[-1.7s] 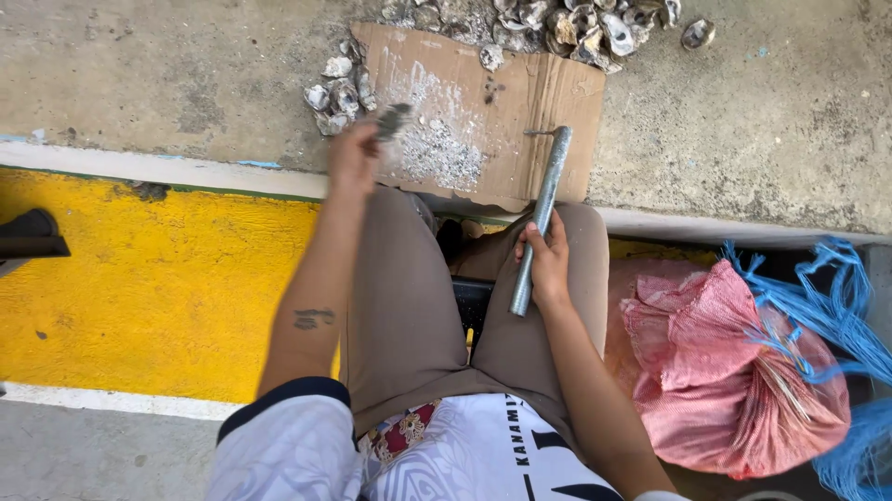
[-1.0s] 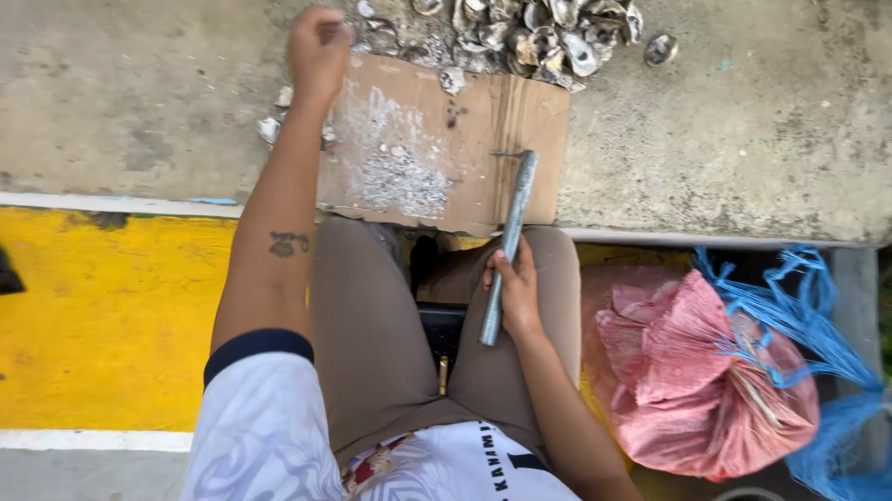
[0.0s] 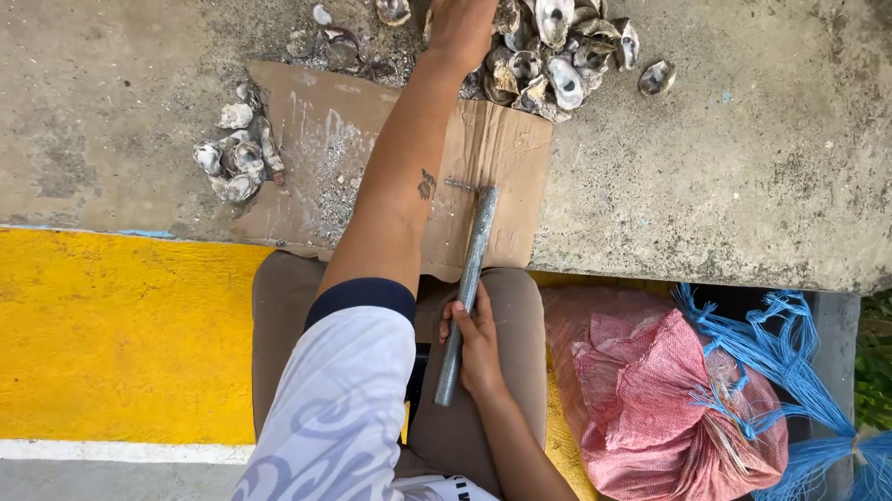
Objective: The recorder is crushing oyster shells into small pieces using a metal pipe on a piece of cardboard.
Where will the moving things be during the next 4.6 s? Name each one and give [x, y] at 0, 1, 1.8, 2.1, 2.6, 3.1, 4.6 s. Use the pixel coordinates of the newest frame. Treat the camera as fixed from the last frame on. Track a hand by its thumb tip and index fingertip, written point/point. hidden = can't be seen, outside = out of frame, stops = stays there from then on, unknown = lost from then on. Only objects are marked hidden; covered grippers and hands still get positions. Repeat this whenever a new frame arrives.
metal pipe with a spike: [467, 295] [479, 345] [432, 336] [440, 330] [429, 330] [434, 326] [458, 319]
oyster shell with white inside: hidden [377, 201] [371, 222] [372, 222] [368, 219] [367, 220] [378, 192]
right hand: [454, 304]/[467, 274] [466, 370]/[480, 321] [424, 354]/[439, 310] [428, 354]/[450, 311] [422, 348]/[444, 305] [428, 345]/[449, 305] [448, 338]/[465, 298]

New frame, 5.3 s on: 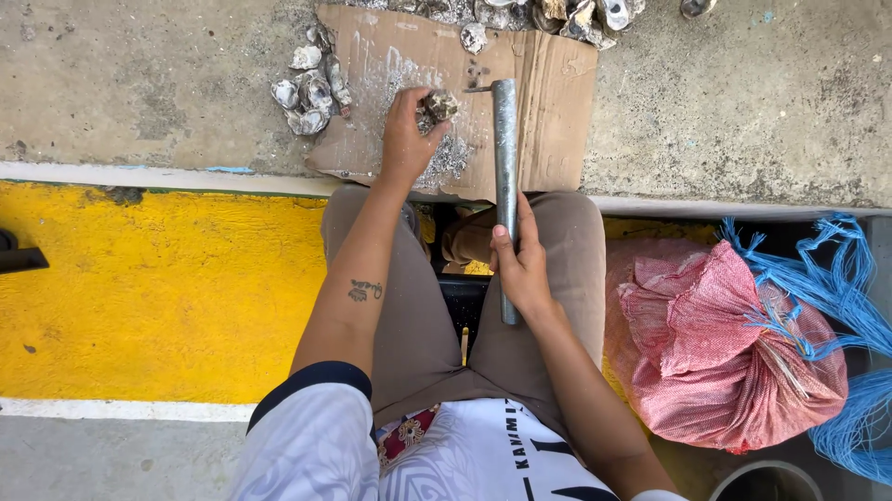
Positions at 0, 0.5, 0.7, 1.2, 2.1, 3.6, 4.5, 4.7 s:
metal pipe with a spike: [507, 202] [484, 214] [491, 224] [494, 228] [488, 209] [530, 123] [507, 207] [491, 216]
brown cardboard sheet: [457, 102] [457, 102] [457, 102] [457, 102] [457, 102] [465, 65] [461, 111] [461, 111]
oyster shell with white inside: [438, 106] [416, 115] [395, 109] [404, 116] [379, 124] [263, 112] [424, 134] [420, 129]
left hand: [447, 127]/[430, 93] [426, 134]/[406, 96] [413, 125]/[388, 90] [393, 128]/[393, 100] [402, 129]/[388, 113] [283, 100]/[234, 83] [435, 151]/[418, 117] [430, 142]/[416, 115]
right hand: [497, 227]/[518, 191] [480, 236]/[502, 199] [482, 242]/[503, 207] [487, 239]/[497, 209] [471, 231]/[482, 205] [515, 163]/[517, 109] [497, 215]/[503, 194] [484, 221]/[488, 201]

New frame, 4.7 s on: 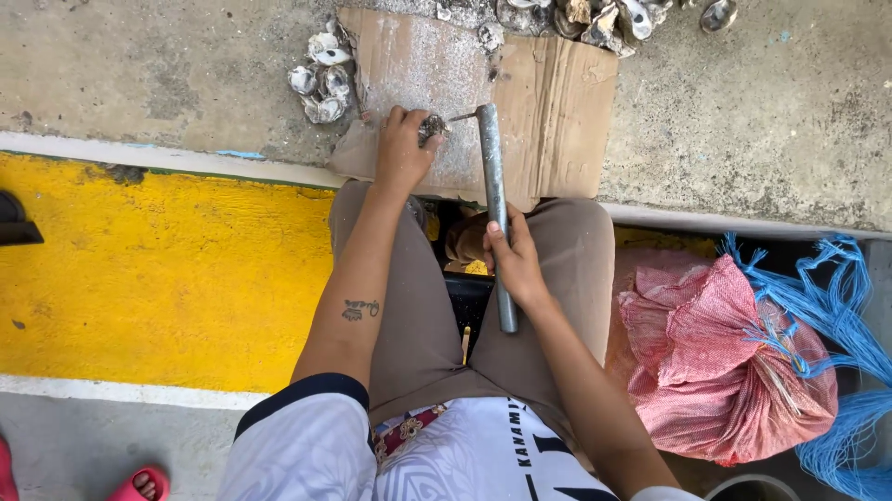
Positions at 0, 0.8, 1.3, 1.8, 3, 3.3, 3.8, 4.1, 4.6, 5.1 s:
metal pipe with a spike: [498, 218] [494, 218] [497, 226] [510, 215] [511, 215] [489, 228] [494, 225] [485, 231] [486, 228] [495, 224]

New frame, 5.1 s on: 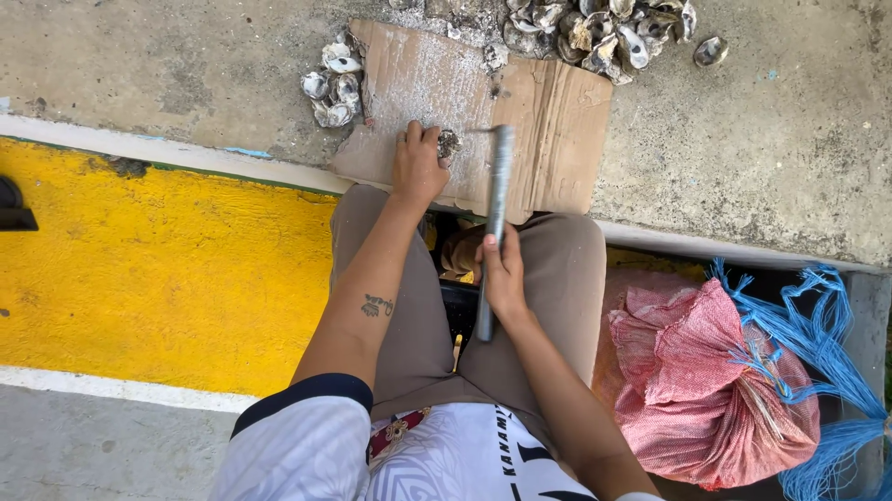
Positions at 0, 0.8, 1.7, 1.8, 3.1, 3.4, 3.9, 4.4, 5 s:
metal pipe with a spike: [495, 232] [481, 237] [487, 233] [512, 219] [491, 227] [475, 237] [474, 233] [485, 231] [507, 221]
right hand: [489, 235]/[492, 219] [475, 239]/[483, 223] [483, 232]/[488, 219] [501, 231]/[508, 212] [484, 235]/[491, 215] [469, 236]/[480, 219] [467, 237]/[476, 219] [480, 231]/[483, 216] [492, 232]/[500, 212]

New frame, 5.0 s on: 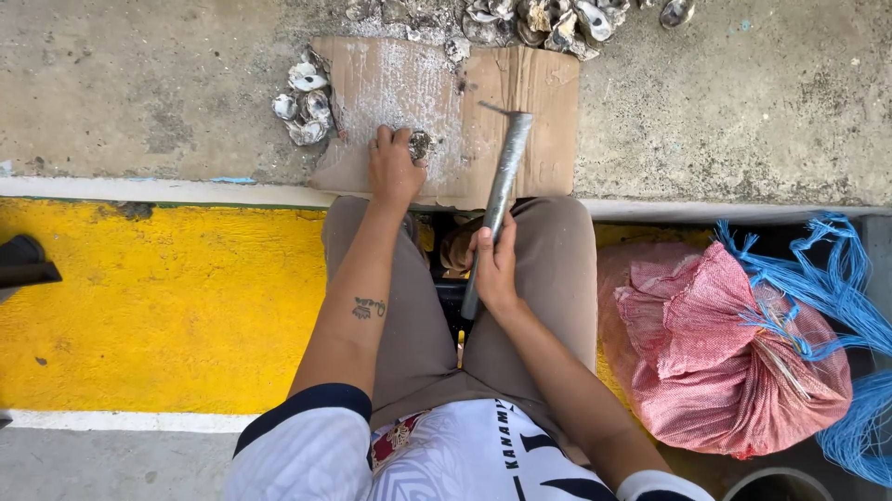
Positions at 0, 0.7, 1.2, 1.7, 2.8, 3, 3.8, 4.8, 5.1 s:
metal pipe with a spike: [495, 216] [476, 229] [487, 221] [490, 219] [458, 234] [485, 219] [477, 220] stops
right hand: [480, 229]/[487, 209] [469, 232]/[474, 212] [478, 233]/[484, 213] [474, 235]/[484, 211] [452, 238]/[463, 217] [471, 236]/[487, 209] [468, 236]/[479, 212] stops

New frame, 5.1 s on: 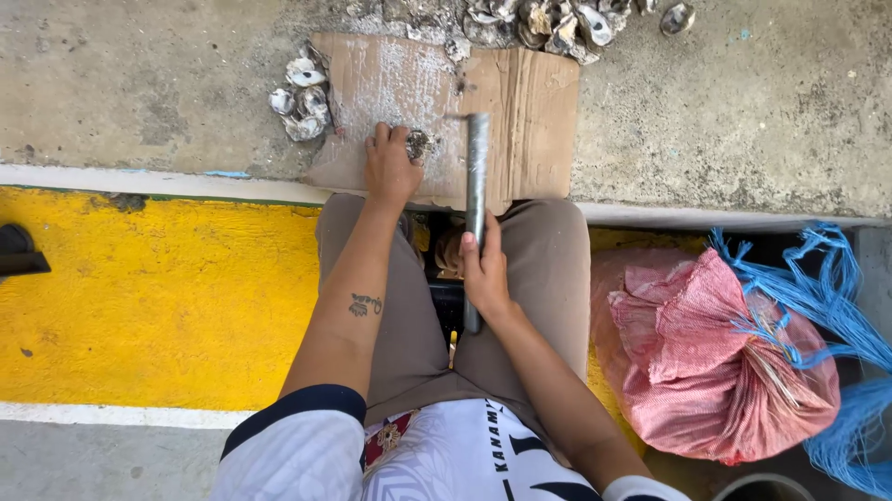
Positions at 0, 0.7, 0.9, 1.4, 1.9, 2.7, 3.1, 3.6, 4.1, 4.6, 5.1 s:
metal pipe with a spike: [475, 223] [458, 235] [479, 224] [510, 218] [531, 238] [515, 231] [481, 227] [461, 230] [475, 217] [484, 220] [464, 229]
oyster shell with white inside: [414, 143] [416, 145] [415, 146] [418, 143] [425, 123] [413, 146] stops
left hand: [415, 164]/[406, 132] [418, 165]/[406, 136] [417, 165]/[405, 134] [424, 159]/[411, 127] [402, 122]/[422, 118] [425, 160]/[404, 131] [421, 157]/[407, 131] [428, 153]/[415, 131] [421, 161]/[407, 134] stops
right hand: [465, 235]/[481, 210] [451, 239]/[465, 215] [466, 238]/[482, 213] [506, 222]/[505, 206] [532, 233]/[529, 217] [501, 244]/[516, 216] [469, 235]/[486, 208] [452, 235]/[469, 206] [466, 230]/[482, 204] [465, 232]/[485, 206] [455, 238]/[473, 213]

